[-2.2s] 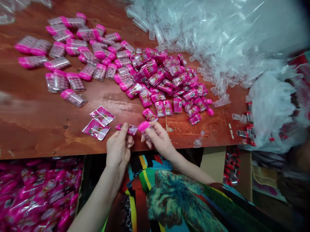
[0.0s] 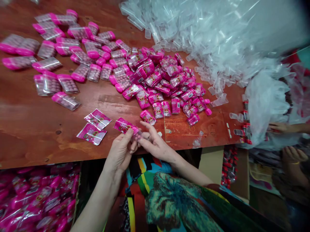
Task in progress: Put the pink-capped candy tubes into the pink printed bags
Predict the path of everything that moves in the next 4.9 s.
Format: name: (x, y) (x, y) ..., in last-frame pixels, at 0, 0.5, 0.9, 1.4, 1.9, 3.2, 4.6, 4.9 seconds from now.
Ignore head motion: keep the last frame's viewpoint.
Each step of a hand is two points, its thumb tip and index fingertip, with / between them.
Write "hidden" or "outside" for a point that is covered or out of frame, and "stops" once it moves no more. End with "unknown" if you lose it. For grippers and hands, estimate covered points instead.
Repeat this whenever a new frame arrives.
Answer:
pink printed bag: (125, 127) (135, 129) (136, 129) (163, 112) (165, 107) stops
pink-capped candy tube: (137, 133) (139, 132) (137, 130) (163, 112) (165, 107) stops
pink printed bag: (98, 119) (98, 119) (98, 119) (98, 119) (96, 120) (45, 147) (129, 138) (124, 138)
pink-capped candy tube: (66, 101) (66, 101) (66, 101) (66, 101) (66, 101) (66, 101) (143, 127) (146, 129)
left hand: (136, 128)/(137, 137) (143, 132)/(141, 141) (145, 132)/(141, 139) (145, 137)/(139, 126) (101, 137)/(103, 133) (48, 141)/(59, 157) (136, 134)/(132, 143) (127, 131)/(125, 142)
right hand: (137, 141)/(137, 124) (142, 133)/(137, 125) (144, 134)/(138, 126) (165, 119)/(169, 108) (100, 119)/(104, 118) (75, 102)/(74, 102) (131, 133)/(137, 125) (144, 125)/(143, 122)

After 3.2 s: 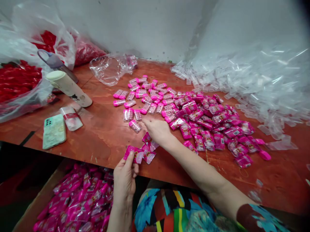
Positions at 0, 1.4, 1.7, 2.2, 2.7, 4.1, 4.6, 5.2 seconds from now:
pink printed bag: (134, 154) (181, 162) (177, 161) (179, 159) (181, 157) (183, 158) hidden hidden
pink-capped candy tube: (135, 126) (189, 154) (192, 157) (186, 166) (185, 163) (181, 159) hidden hidden
left hand: (137, 150)/(134, 163) (188, 160)/(180, 167) (178, 155)/(175, 165) (179, 153)/(178, 168) (192, 162)/(187, 170) unknown
right hand: (145, 126)/(143, 125) (181, 157)/(183, 151) (193, 153)/(189, 150) (189, 163)/(184, 159) (184, 168)/(181, 155) (190, 164)/(182, 155) unknown

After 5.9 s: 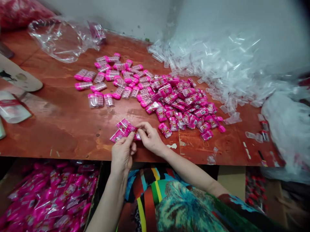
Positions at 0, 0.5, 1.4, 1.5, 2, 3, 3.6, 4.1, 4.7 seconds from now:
pink printed bag: (133, 133) (139, 134) (133, 136) (132, 137) (142, 139) (148, 139) (148, 135) (148, 134) (154, 139)
pink-capped candy tube: (147, 102) (146, 102) (135, 117) (139, 115) (153, 142) (154, 144) (154, 145) (154, 143) (154, 142)
left hand: (137, 131)/(133, 142) (141, 134)/(137, 147) (134, 134)/(131, 147) (132, 135)/(130, 148) (142, 136)/(142, 147) (158, 141)/(154, 150) (157, 139)/(155, 151) (155, 138)/(154, 146) (159, 139)/(157, 148)
right hand: (138, 131)/(135, 129) (143, 101)/(140, 100) (136, 116)/(131, 114) (137, 118)/(135, 117) (152, 144)/(151, 137) (151, 150)/(151, 136) (155, 150)/(152, 138) (155, 148)/(153, 136) (157, 148)/(155, 136)

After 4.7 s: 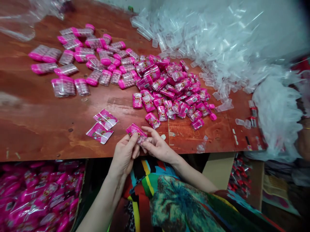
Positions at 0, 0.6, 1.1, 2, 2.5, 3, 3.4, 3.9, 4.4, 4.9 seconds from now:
pink printed bag: (136, 133) (165, 110) hidden hidden hidden hidden hidden hidden hidden hidden
pink-capped candy tube: (139, 135) (165, 110) hidden hidden hidden hidden hidden hidden hidden hidden
pink printed bag: (106, 119) (106, 119) (105, 119) (115, 130) (104, 137) (117, 135) (135, 133) (138, 131) (136, 135) (137, 135)
pink-capped candy tube: (127, 82) (127, 82) (127, 82) (127, 82) (122, 92) (142, 126) (150, 124) (152, 129) (154, 133) (151, 137)
left hand: (141, 133)/(141, 142) (131, 136)/(132, 134) (106, 132)/(103, 130) (118, 128)/(116, 147) (110, 134)/(106, 148) (124, 133)/(119, 142) (139, 133)/(138, 141) (140, 133)/(137, 142) (138, 132)/(134, 143) (137, 130)/(135, 140)
right hand: (140, 143)/(140, 128) (155, 124)/(166, 107) (111, 117)/(113, 120) (121, 125)/(117, 124) (120, 92)/(120, 91) (135, 129)/(139, 128) (138, 130)/(145, 125) (144, 134)/(149, 126) (151, 133)/(151, 130) (148, 137)/(148, 134)

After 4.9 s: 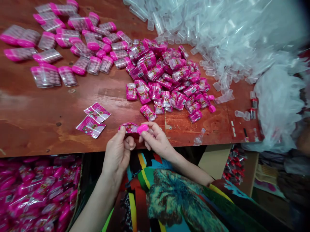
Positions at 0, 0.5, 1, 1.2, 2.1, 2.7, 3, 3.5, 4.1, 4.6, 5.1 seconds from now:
pink printed bag: (128, 128) (128, 130) (129, 130) (129, 130) (128, 126) (134, 127) (135, 131) (159, 110) stops
pink-capped candy tube: (144, 131) (148, 128) (144, 133) (142, 134) (139, 133) (136, 129) (135, 130) (159, 110) stops
pink printed bag: (97, 112) (97, 112) (97, 112) (97, 112) (97, 112) (97, 112) (97, 112) (97, 112) (94, 113) (86, 120) (104, 130)
pink-capped candy tube: (107, 65) (107, 65) (107, 65) (107, 65) (107, 65) (107, 65) (107, 65) (107, 65) (107, 65) (107, 65) (108, 75)
left hand: (129, 123)/(128, 134) (129, 124)/(127, 135) (128, 124)/(131, 137) (129, 124)/(133, 140) (139, 129)/(138, 138) (144, 133)/(142, 143) (137, 126)/(138, 147) (102, 125)/(111, 128) (93, 119)/(95, 127) (82, 118)/(86, 132) (102, 124)/(103, 142)
right hand: (141, 131)/(142, 127) (145, 128)/(146, 124) (140, 134)/(141, 128) (139, 134)/(137, 128) (135, 139)/(136, 124) (141, 130)/(135, 126) (138, 132)/(137, 130) (109, 114)/(110, 114) (94, 115)/(101, 117) (96, 75)/(98, 81) (108, 81)/(103, 71)

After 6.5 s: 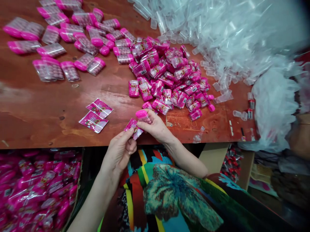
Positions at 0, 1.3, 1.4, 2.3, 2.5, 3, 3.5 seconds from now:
pink printed bag: (134, 128) (129, 126) (129, 126) (129, 126) (129, 126) stops
pink-capped candy tube: (144, 117) (146, 127) (145, 127) (144, 130) (146, 130) stops
left hand: (138, 129)/(135, 135) (127, 122)/(129, 132) (129, 123)/(130, 132) (127, 121)/(127, 133) (128, 121)/(126, 133) (128, 120)/(129, 132) (129, 121)/(130, 133)
right hand: (134, 124)/(137, 116) (146, 123)/(145, 124) (145, 123)/(144, 124) (141, 127)/(141, 122) (145, 127)/(145, 122) (143, 130)/(144, 122) (145, 126)/(144, 120)

